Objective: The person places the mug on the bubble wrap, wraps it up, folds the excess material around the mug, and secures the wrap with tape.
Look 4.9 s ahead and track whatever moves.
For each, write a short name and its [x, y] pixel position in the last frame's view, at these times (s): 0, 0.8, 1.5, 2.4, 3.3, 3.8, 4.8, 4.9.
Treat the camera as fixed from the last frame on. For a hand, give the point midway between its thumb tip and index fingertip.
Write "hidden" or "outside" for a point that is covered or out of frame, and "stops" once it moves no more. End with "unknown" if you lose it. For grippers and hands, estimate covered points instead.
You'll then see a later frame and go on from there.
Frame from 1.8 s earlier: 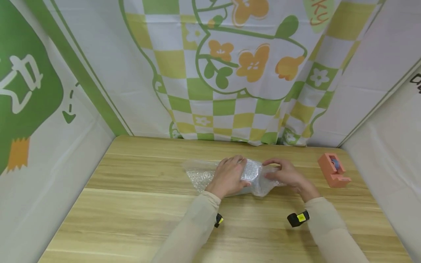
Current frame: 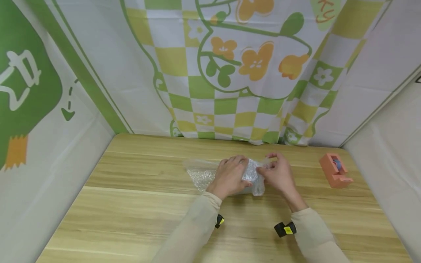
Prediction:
left hand: [243, 170] [245, 171] [243, 171] [243, 168] [223, 172] [222, 175] [222, 180] [221, 180]
right hand: [255, 162] [256, 161] [253, 166] [246, 169] [246, 169] [246, 171] [244, 175] [244, 175]

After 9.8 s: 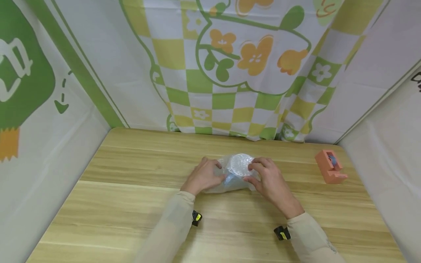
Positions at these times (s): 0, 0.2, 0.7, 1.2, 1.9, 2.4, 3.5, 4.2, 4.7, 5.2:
bubble-wrapped mug: [236, 173] [236, 173] [236, 172] [237, 172] [241, 171] [244, 171] [243, 170] [242, 169] [243, 174] [242, 176]
left hand: [218, 171] [219, 170] [211, 161] [218, 162] [223, 174] [229, 165] [229, 162] [236, 167] [239, 171] [238, 171]

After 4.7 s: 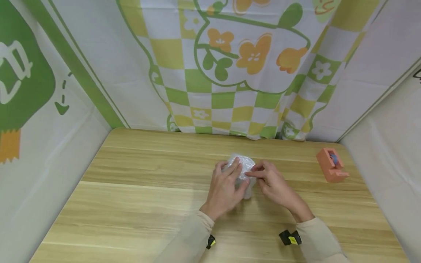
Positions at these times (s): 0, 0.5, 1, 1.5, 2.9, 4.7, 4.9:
right hand: [245, 175] [242, 169] [240, 167] [242, 168] [239, 170] [331, 170] [329, 172]

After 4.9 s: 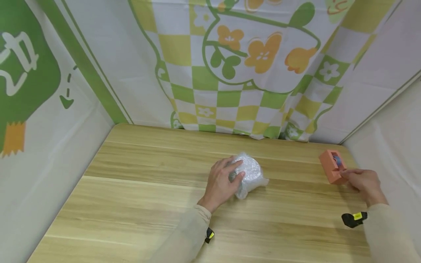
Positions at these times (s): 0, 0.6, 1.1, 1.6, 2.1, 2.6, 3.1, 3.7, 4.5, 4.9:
strip of clear tape: hidden [343, 170] [346, 175] [348, 176] [351, 178] [355, 180] [353, 182] [348, 176] stops
right hand: [332, 174] [335, 173] [341, 178] [342, 176] [345, 181] [349, 182] [347, 183] [337, 179] stops

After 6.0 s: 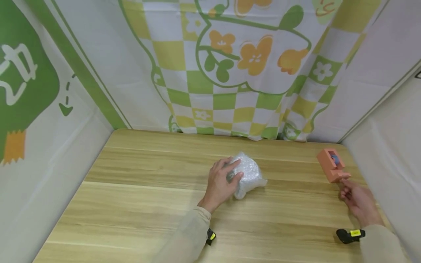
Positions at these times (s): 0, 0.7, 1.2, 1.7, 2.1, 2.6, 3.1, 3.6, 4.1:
strip of clear tape: [342, 180] [328, 181] [316, 184] [293, 178] [283, 173] [286, 170] [284, 169] [281, 172] [275, 172]
right hand: [332, 179] [315, 180] [305, 182] [285, 177] [273, 172] [278, 166] [277, 165] [273, 170] [267, 170]

